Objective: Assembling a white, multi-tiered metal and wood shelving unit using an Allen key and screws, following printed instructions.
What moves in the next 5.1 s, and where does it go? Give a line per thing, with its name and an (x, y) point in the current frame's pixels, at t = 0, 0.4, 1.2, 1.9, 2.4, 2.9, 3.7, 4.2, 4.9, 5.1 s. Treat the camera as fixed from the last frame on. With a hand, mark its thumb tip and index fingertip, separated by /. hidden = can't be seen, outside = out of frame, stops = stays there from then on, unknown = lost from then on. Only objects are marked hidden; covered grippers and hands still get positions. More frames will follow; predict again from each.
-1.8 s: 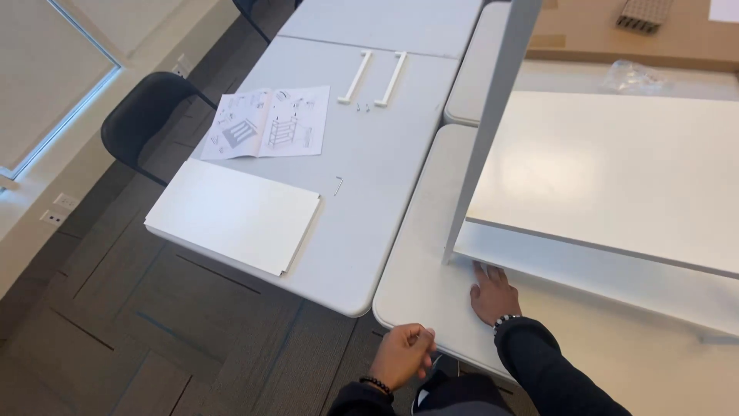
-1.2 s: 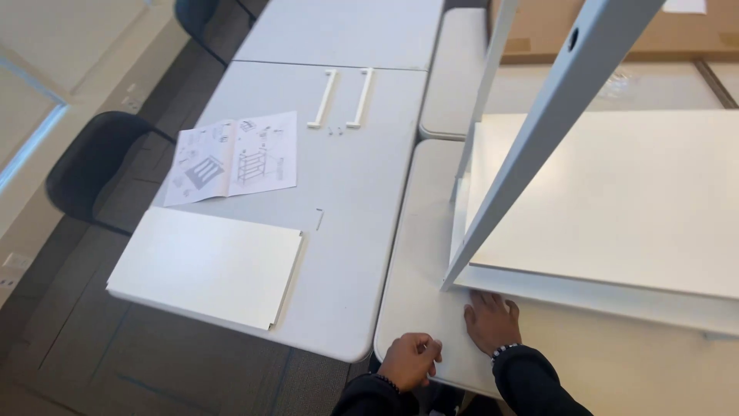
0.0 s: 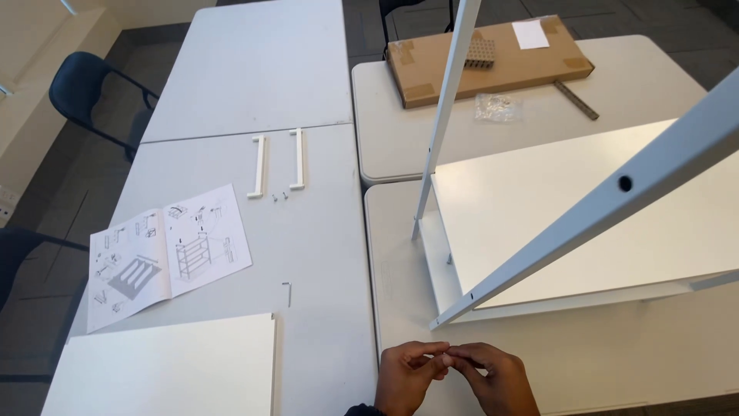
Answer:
silver screw: (446, 352) (437, 334) (460, 304) (458, 296) stops
left hand: (451, 358)/(449, 345) (436, 335)/(434, 329) (457, 308)/(455, 301) (458, 296)/(457, 292) (460, 294)/(457, 289) (458, 293)/(460, 288) (453, 292)/(456, 289) (448, 297)/(456, 293) (450, 295)/(456, 291) (448, 302)/(460, 290)
right hand: (449, 361)/(446, 354) (502, 306)/(493, 313) (501, 306)/(499, 282) (492, 304)/(500, 291) (490, 299)/(493, 281) (488, 298)/(497, 292) (486, 300)/(497, 295) (482, 305)/(491, 286) stops

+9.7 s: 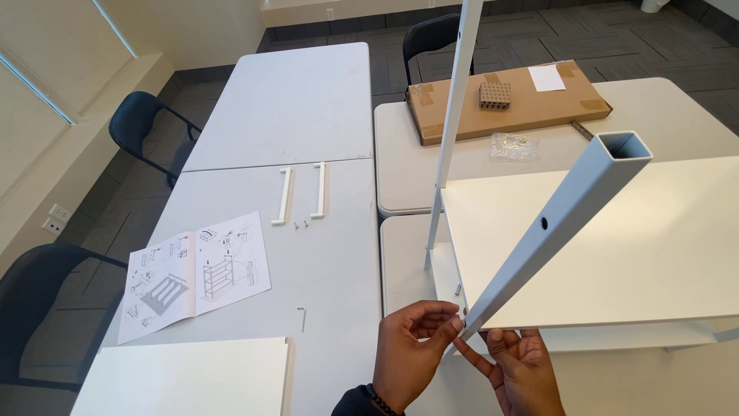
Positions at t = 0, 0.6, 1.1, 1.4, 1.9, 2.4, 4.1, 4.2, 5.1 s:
silver screw: (458, 289) (458, 289) (458, 289) (458, 289) (458, 289) (458, 289) (423, 325) (420, 309) (439, 206)
left hand: (461, 321)/(463, 312) (467, 325)/(465, 310) (463, 329)/(461, 298) (463, 328)/(461, 301) (429, 340)/(435, 338) (443, 358)/(462, 334) (411, 317)/(425, 318) (411, 304)/(422, 307) (432, 202)/(438, 205)
right hand: (492, 333)/(502, 331) (493, 332)/(503, 330) (495, 333)/(504, 332) (497, 333)/(506, 333) (478, 358)/(477, 349) (470, 357)/(469, 340) unknown

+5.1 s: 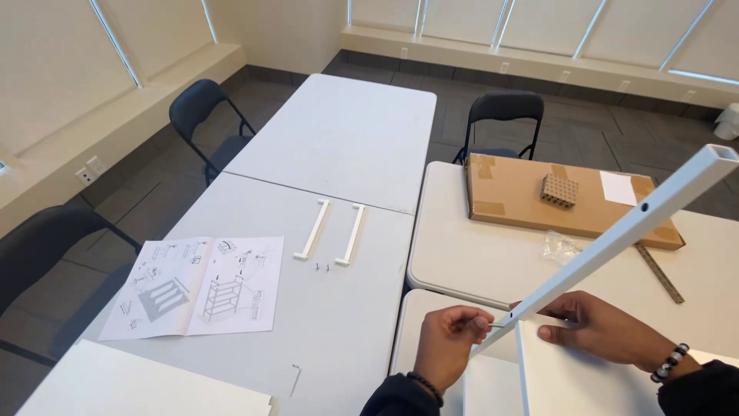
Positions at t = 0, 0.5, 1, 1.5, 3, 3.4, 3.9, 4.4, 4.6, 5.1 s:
silver screw: (495, 326) (512, 315) hidden hidden (514, 316) stops
left hand: (488, 316)/(493, 321) (509, 311)/(512, 311) (495, 308)/(511, 315) (519, 316)/(518, 293) (511, 314)/(510, 294) (512, 319)/(513, 314) (514, 313)/(508, 318) (511, 318)/(514, 320) (509, 312)/(509, 310) (512, 311)/(506, 316)

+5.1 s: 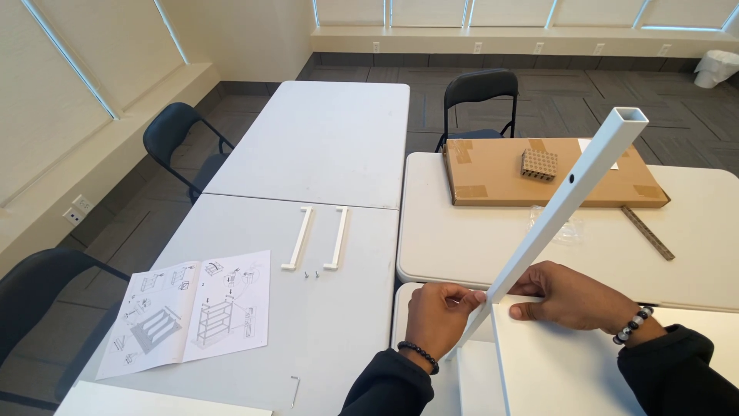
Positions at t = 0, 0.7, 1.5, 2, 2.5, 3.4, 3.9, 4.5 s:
left hand: (484, 293)/(480, 299) (487, 297)/(484, 301) (482, 298)/(482, 273) (488, 298)/(483, 283) (485, 305)/(482, 294) (486, 303)/(473, 292) stops

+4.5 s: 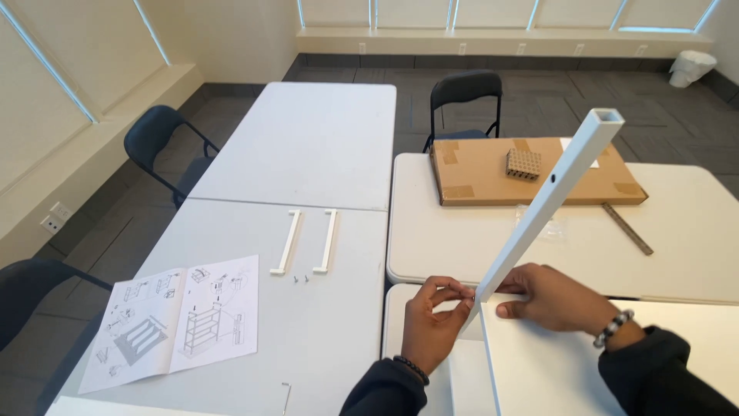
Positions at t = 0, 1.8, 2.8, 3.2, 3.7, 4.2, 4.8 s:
Allen key: (286, 398) (286, 398) (293, 388) outside outside outside outside
left hand: (475, 303)/(464, 292) outside (288, 400)/(286, 406) outside outside outside outside
right hand: (497, 315)/(479, 295) outside outside outside outside outside outside

